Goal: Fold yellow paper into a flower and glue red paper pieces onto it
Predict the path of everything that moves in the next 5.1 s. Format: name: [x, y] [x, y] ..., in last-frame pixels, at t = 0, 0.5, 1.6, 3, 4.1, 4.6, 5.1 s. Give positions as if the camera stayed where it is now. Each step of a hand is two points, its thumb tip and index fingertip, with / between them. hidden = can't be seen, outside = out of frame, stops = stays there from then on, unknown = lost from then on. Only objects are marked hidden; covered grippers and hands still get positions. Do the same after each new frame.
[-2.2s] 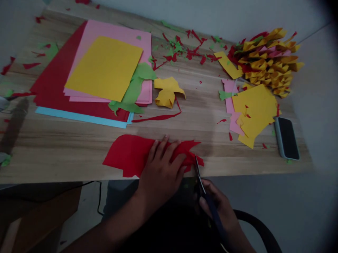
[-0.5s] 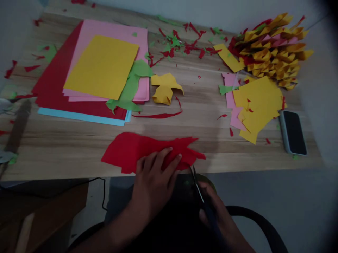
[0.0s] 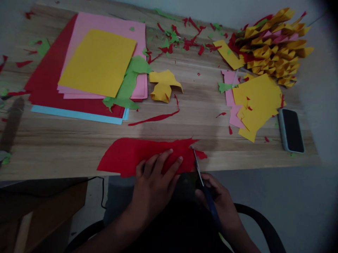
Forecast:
blue-handled scissors: [204, 187] [216, 189] [165, 89] [161, 89] [185, 192] [178, 188] [180, 191]
large ragged red paper sheet: [145, 155] [147, 147] [20, 153] [128, 133] [125, 139] [128, 140] [129, 140]
left hand: [174, 171]/[181, 159] [166, 171]/[169, 167] unknown
right hand: [193, 189]/[194, 179] [210, 197]/[207, 180] [161, 105]/[164, 80] [162, 98]/[160, 74] [177, 204]/[173, 186] [165, 195]/[168, 183] [172, 199]/[169, 186]

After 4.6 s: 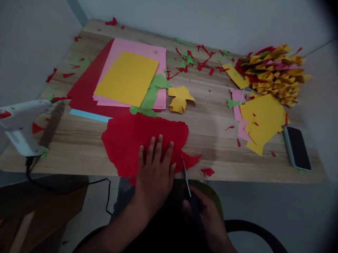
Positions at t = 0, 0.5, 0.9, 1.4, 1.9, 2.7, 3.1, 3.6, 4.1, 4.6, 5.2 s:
blue-handled scissors: [190, 195] [193, 198] [191, 193] [191, 194] [189, 203] [212, 149] [211, 91] [196, 109] [193, 108] [194, 108] [198, 109]
large ragged red paper sheet: [145, 144] [146, 144] [145, 144] [145, 144] [129, 138] [134, 147] stops
small pointed red paper piece: hidden hidden hidden [195, 166] [180, 155] [197, 96] [196, 61] [185, 80] [189, 87] [187, 85] [185, 80]
right hand: [180, 199]/[179, 190] [186, 204]/[180, 193] [178, 197]/[178, 191] [180, 199]/[180, 190] [183, 215]/[179, 194] [207, 171]/[200, 146] [201, 98]/[207, 84] [187, 111]/[194, 96] [186, 112]/[191, 99] [186, 111]/[188, 100] [188, 112]/[197, 96]

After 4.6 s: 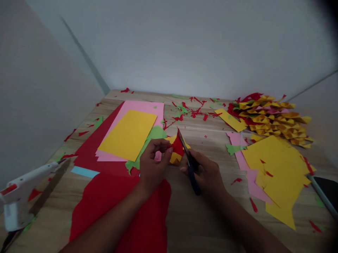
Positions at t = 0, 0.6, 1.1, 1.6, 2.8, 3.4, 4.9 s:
small pointed red paper piece: [177, 145] [175, 141] [174, 140] [176, 145] [169, 143] [172, 147] [173, 145]
left hand: [171, 148]/[167, 145] [171, 147]/[166, 139] [174, 147]/[171, 146] [175, 151]/[173, 151] [169, 146]/[168, 139] [172, 148]/[173, 149] [172, 149]/[176, 147]
right hand: [182, 167]/[184, 153] [184, 167]/[192, 149] [181, 170]/[186, 153] [182, 169]/[185, 151] [185, 164]/[184, 153] [182, 168]/[188, 153] [183, 168]/[184, 154]

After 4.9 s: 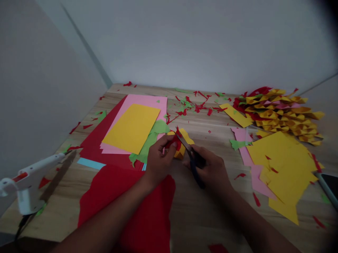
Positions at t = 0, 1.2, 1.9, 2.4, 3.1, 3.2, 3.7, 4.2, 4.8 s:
blue-handled scissors: [192, 157] [193, 158] [207, 159] [202, 170] [200, 168] [200, 169] [199, 168] [197, 163] [218, 142]
small pointed red paper piece: [177, 138] [174, 141] [172, 136] [168, 135] [170, 139] [170, 139] [170, 138] [169, 138] [175, 140]
left hand: [176, 143]/[179, 141] [173, 140]/[175, 143] [164, 132]/[171, 132] [159, 131]/[163, 126] [163, 135]/[167, 129] [162, 134]/[166, 130] [162, 135]/[167, 129] [162, 134]/[166, 128] [171, 139]/[171, 126]
right hand: [186, 161]/[187, 148] [186, 166]/[189, 148] [194, 163]/[196, 148] [193, 178]/[189, 162] [191, 175]/[185, 160] [190, 175]/[185, 159] [190, 173]/[185, 158] [189, 170]/[187, 155] [209, 146]/[215, 135]

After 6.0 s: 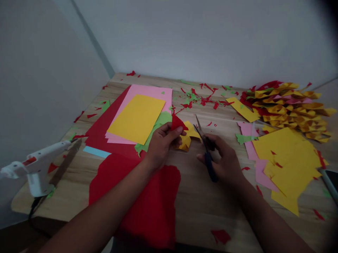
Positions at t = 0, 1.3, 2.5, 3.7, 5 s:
blue-handled scissors: [206, 149] [203, 153] [238, 180] [160, 231] outside
large ragged red paper sheet: [135, 198] [135, 198] [135, 198] [132, 251] outside
small pointed red paper piece: [177, 124] [188, 123] [194, 106] [129, 122] outside
left hand: [184, 127]/[181, 130] [190, 132]/[184, 127] [193, 114]/[186, 111] [128, 124]/[134, 118] unknown
right hand: [198, 155]/[202, 138] [193, 158]/[195, 142] [241, 182]/[220, 163] [163, 248]/[163, 214] unknown

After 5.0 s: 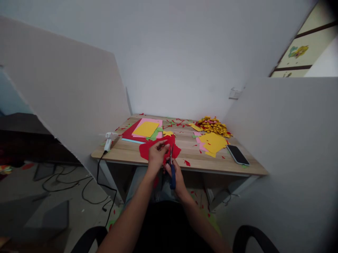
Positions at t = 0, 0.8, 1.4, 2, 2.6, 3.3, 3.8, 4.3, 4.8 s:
left hand: [171, 143]/[167, 141] [173, 147]/[168, 143] [172, 147]/[168, 143] [173, 147]/[169, 144] [173, 148]/[170, 145] [174, 151]/[171, 146] [174, 148]/[171, 151] stops

